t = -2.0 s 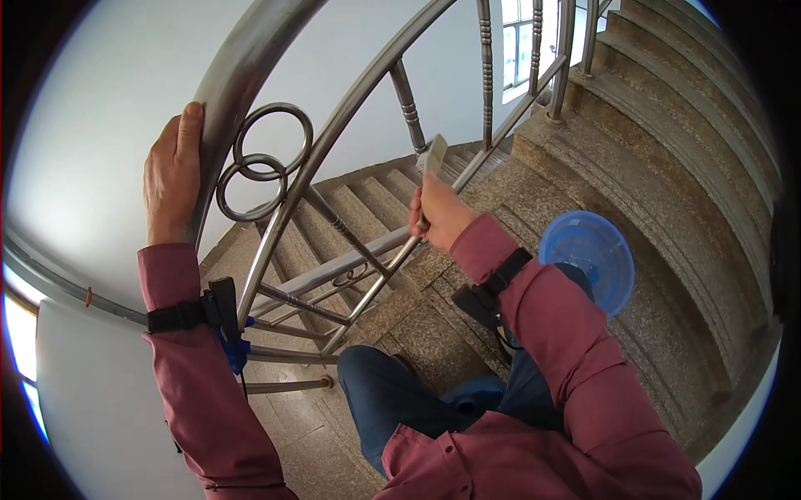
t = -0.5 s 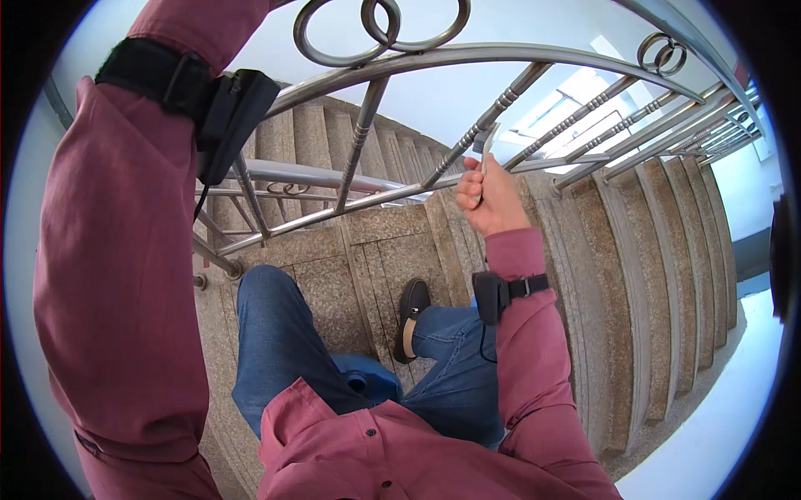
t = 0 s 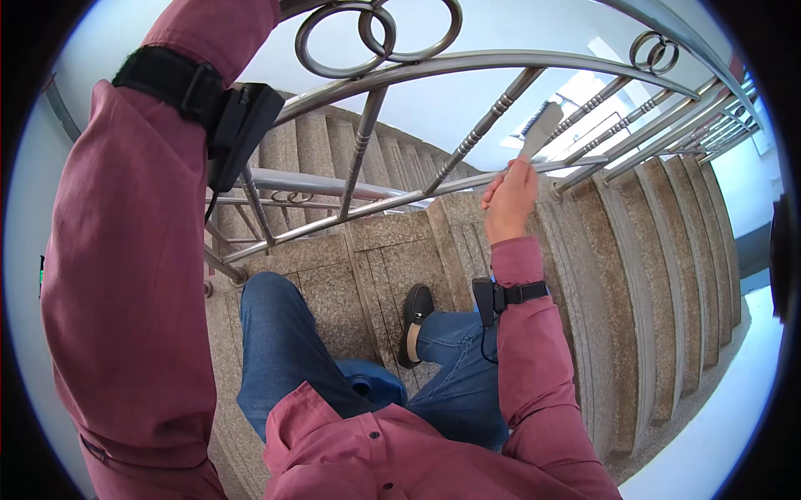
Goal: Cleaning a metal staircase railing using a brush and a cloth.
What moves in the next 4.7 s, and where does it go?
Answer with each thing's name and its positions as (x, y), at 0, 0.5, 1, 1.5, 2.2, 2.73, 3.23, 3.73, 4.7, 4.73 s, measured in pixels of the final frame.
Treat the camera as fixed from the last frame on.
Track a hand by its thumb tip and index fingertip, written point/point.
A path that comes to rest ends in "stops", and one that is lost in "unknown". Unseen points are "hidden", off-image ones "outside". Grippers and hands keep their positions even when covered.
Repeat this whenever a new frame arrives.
beige scrub brush: (531, 142) (477, 154) (469, 149) (488, 167) (489, 166) (483, 161) (466, 147) (471, 154) (462, 158) (464, 161)
right hand: (517, 159)/(504, 169) (493, 174)/(499, 184) (490, 164)/(494, 173) (505, 184)/(507, 194) (505, 185)/(507, 194) (500, 179)/(503, 191) (479, 166)/(483, 182) (479, 181)/(480, 187) (431, 176)/(433, 180) (430, 181)/(432, 185)

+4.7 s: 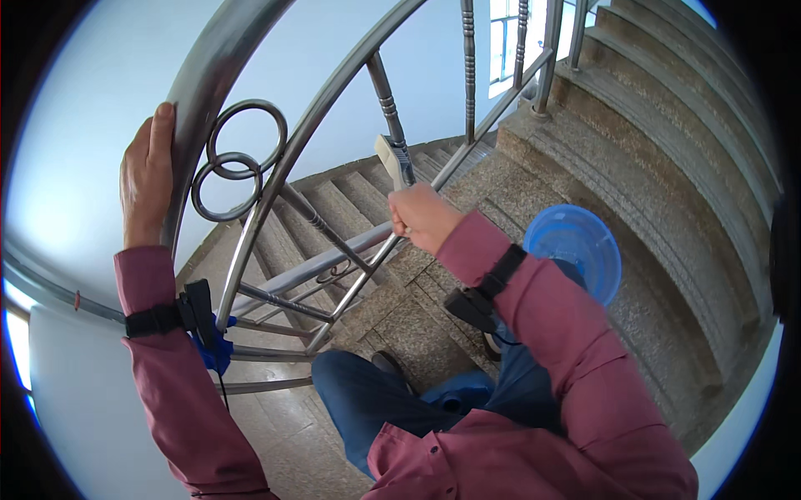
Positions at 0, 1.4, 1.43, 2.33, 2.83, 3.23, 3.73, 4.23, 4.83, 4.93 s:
right hand: (383, 212)/(387, 214) (392, 215)/(395, 220) (395, 215)/(399, 220) (403, 207)/(410, 217) (402, 202)/(410, 213) (392, 188)/(400, 198) (409, 199)/(417, 208) (416, 199)/(423, 209) (415, 188)/(416, 203) (409, 187)/(408, 204)

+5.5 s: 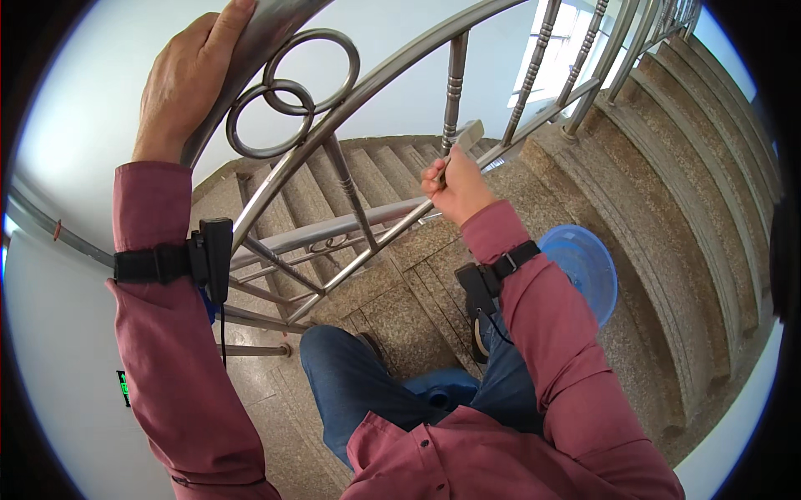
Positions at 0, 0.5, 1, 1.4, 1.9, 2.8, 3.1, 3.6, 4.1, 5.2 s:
beige scrub brush: (462, 142) (437, 161) (432, 158) (459, 144) (438, 155) (474, 143) (458, 150) (459, 144) (437, 155) (441, 155)
left hand: outside/(238, 28) outside/(232, 29) outside/(233, 34) outside/(218, 46) outside/(233, 25) outside/(236, 31) outside/(233, 32) outside/(230, 34) outside/(224, 36) outside/(224, 39)
right hand: (455, 147)/(443, 160) (426, 162)/(407, 178) (416, 161)/(394, 180) (449, 145)/(431, 157) (420, 157)/(400, 175) (457, 146)/(447, 155) (449, 156)/(442, 171) (442, 150)/(430, 162) (416, 165)/(396, 184) (424, 164)/(406, 178)

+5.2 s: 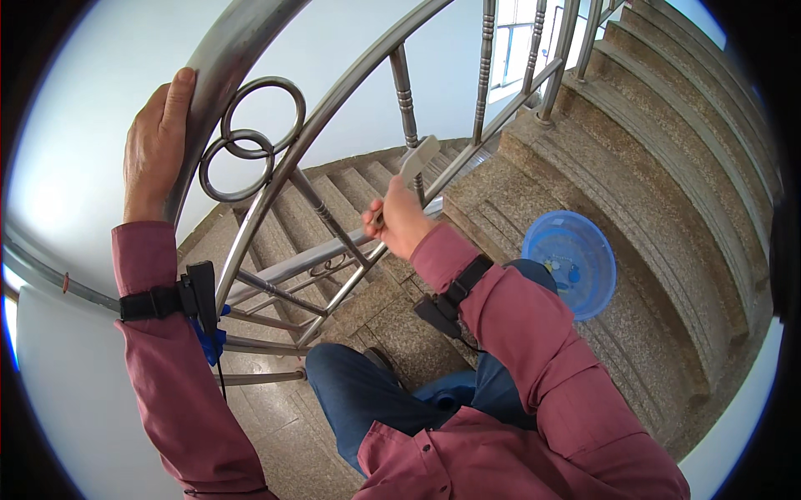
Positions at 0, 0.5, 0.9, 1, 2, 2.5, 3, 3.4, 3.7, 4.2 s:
beige scrub brush: (411, 167) (425, 152) (420, 163) (423, 156) (427, 156) (430, 147) (429, 152) (462, 123) (412, 143) (439, 162)
left hand: (186, 68)/(187, 99) (186, 69)/(188, 92) (184, 68)/(188, 92) (180, 70)/(186, 89) (181, 69)/(184, 88) (179, 70)/(183, 88) (177, 70)/(178, 85) (179, 69)/(182, 91) (175, 69)/(178, 91) (176, 72)/(176, 95)
right hand: (396, 179)/(381, 195) (414, 162)/(403, 175) (407, 176)/(397, 191) (413, 171)/(409, 186) (424, 171)/(423, 192) (430, 159)/(430, 179) (425, 162)/(425, 185) (456, 140)/(450, 160) (437, 165)/(444, 178) (464, 167)/(476, 176)

